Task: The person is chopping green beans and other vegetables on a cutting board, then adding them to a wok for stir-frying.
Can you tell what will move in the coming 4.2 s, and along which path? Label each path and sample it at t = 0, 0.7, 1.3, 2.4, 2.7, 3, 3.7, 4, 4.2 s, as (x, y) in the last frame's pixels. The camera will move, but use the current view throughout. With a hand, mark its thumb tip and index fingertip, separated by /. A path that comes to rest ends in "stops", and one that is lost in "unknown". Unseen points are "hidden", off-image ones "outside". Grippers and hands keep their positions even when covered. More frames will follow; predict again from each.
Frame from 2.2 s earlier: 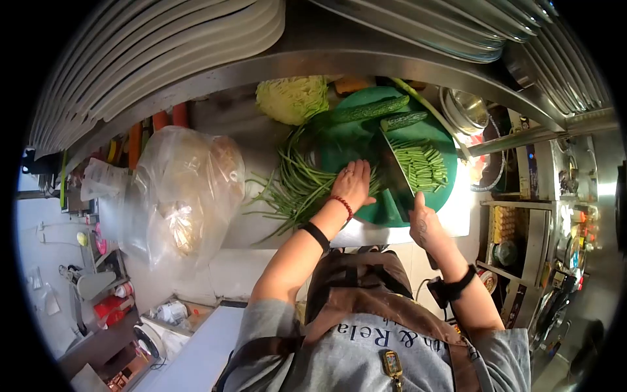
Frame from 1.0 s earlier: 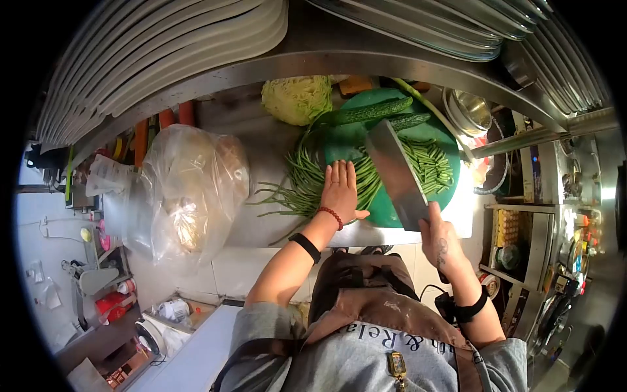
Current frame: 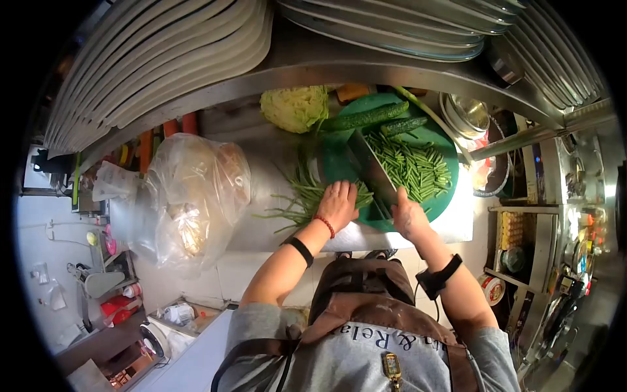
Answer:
steel cleaver with wooden handle: (375, 174) (374, 173) (378, 177) (392, 181) (380, 172) (393, 178) (374, 182) (385, 170) (376, 185)
bunch of green beans: (358, 186) (368, 183) (387, 177) (391, 173) (397, 172) (396, 171) (398, 168) stops
left hand: (356, 209)/(352, 183) (355, 208)/(352, 183) (358, 205)/(352, 179) (366, 201)/(350, 170) (361, 204)/(352, 180) (363, 199)/(350, 171) (355, 206)/(348, 182) (362, 192)/(357, 170) (352, 203)/(349, 188)
right hand: (400, 211)/(402, 199) (398, 212)/(403, 200) (400, 214)/(404, 202) (419, 220)/(421, 205) (406, 201)/(409, 189) (421, 218)/(424, 204) (401, 219)/(403, 205) (415, 202)/(417, 188) (407, 222)/(411, 208)

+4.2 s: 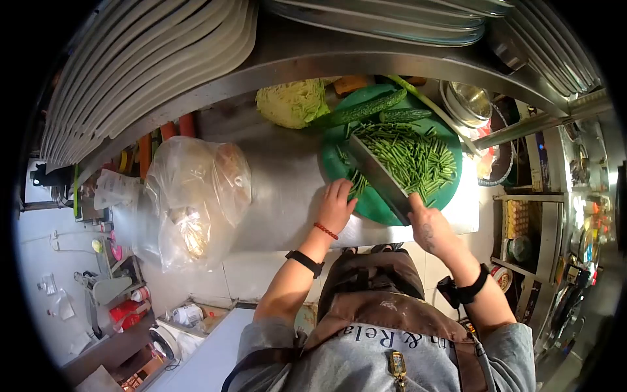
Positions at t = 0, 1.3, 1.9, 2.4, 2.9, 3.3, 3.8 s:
steel cleaver with wooden handle: (378, 179) (447, 217) (423, 196) (435, 198) (489, 222) (536, 227) (584, 179)
bunch of green beans: (404, 159) (414, 158) (419, 150) (452, 160) (520, 199) (562, 206) (596, 165)
left hand: (355, 198)/(351, 183) (381, 198)/(377, 144) (424, 192)/(418, 165) (436, 187)/(433, 163) (495, 218)/(499, 198) (544, 219)/(549, 202) (587, 176)/(591, 164)
right hand: (412, 216)/(415, 202) (439, 243)/(443, 241) (409, 209)/(412, 206) (423, 212)/(423, 201) (482, 240)/(479, 227) (533, 234)/(531, 228) (581, 183)/(579, 180)

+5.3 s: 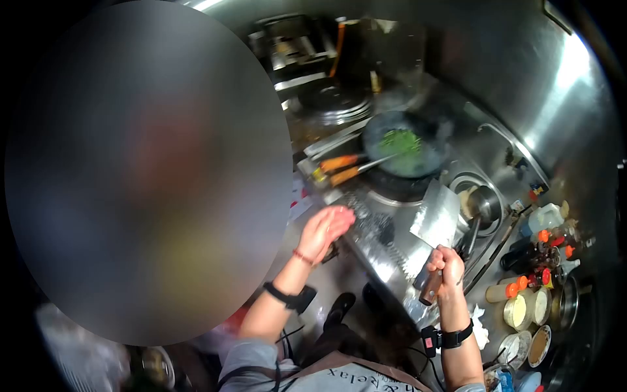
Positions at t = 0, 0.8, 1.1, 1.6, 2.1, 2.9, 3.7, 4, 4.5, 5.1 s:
steel cleaver with wooden handle: (436, 218) outside outside outside outside outside outside outside (372, 282) (430, 143)
bunch of green beans: (400, 143) (400, 143) (400, 143) (157, 391) outside outside outside outside (361, 231) (395, 134)
left hand: (331, 210)/(343, 209) outside outside outside outside outside outside outside (368, 278)/(353, 249) (386, 118)/(382, 122)
right hand: (439, 246)/(440, 250) outside outside outside outside outside outside outside (357, 308)/(360, 309) (433, 156)/(432, 159)

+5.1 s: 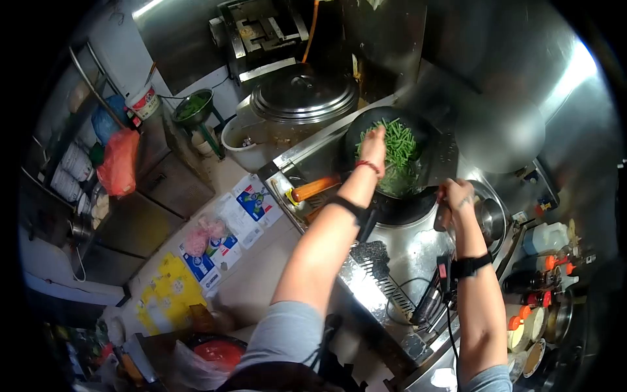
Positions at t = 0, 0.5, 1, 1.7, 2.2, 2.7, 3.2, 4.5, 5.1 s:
steel cleaver with wooden handle: (443, 165) (416, 339) outside outside outside outside outside outside (476, 305)
bunch of green beans: (392, 145) (393, 173) (393, 173) outside outside outside outside outside (438, 199)
left hand: (383, 127)/(376, 129) (292, 348)/(306, 342) outside outside outside outside outside outside (491, 300)/(505, 257)
right hand: (446, 183)/(444, 187) (419, 370)/(419, 374) outside outside outside outside outside outside (453, 342)/(451, 345)

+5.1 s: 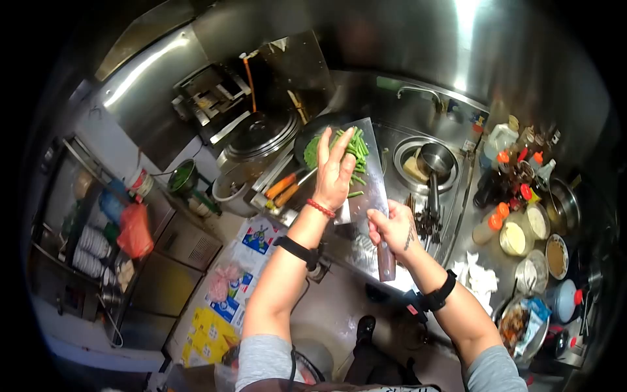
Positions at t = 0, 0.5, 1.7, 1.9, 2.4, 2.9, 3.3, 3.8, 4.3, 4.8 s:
steel cleaver with wooden handle: (362, 178) (379, 138) outside outside outside hidden hidden hidden hidden hidden
bunch of green beans: (351, 152) (333, 151) stops
left hand: (357, 164)/(355, 139) (342, 127)/(340, 120) outside outside outside outside (252, 360)/(253, 359) (275, 193)/(277, 190) (283, 177)/(278, 169) (311, 208)/(312, 199)
right hand: (369, 213)/(372, 219) (390, 164)/(390, 167) unknown

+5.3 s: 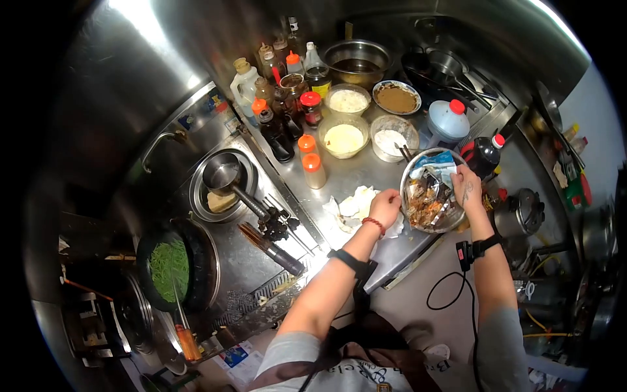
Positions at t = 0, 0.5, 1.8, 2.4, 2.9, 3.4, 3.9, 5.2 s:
blue seasoning packet: (436, 170) (429, 200) (158, 251) (157, 248) (145, 258) (155, 243) (154, 247) (164, 256)
steel bowl of food: (433, 191) (416, 245) hidden hidden hidden hidden hidden (278, 286)
left hand: (400, 200)/(399, 199) (375, 257)/(374, 260) (227, 391)/(227, 388) (196, 365)/(197, 357) (156, 287)/(160, 278) (175, 364)/(170, 351) (179, 383)/(178, 373) (188, 378)/(187, 367)
right hand: (453, 175)/(458, 173) (461, 198)/(463, 197) (140, 253)/(142, 249) (135, 253)/(137, 250) (136, 289)/(134, 268) (155, 261)/(155, 251) (154, 264)/(157, 257) (174, 270)/(169, 264)

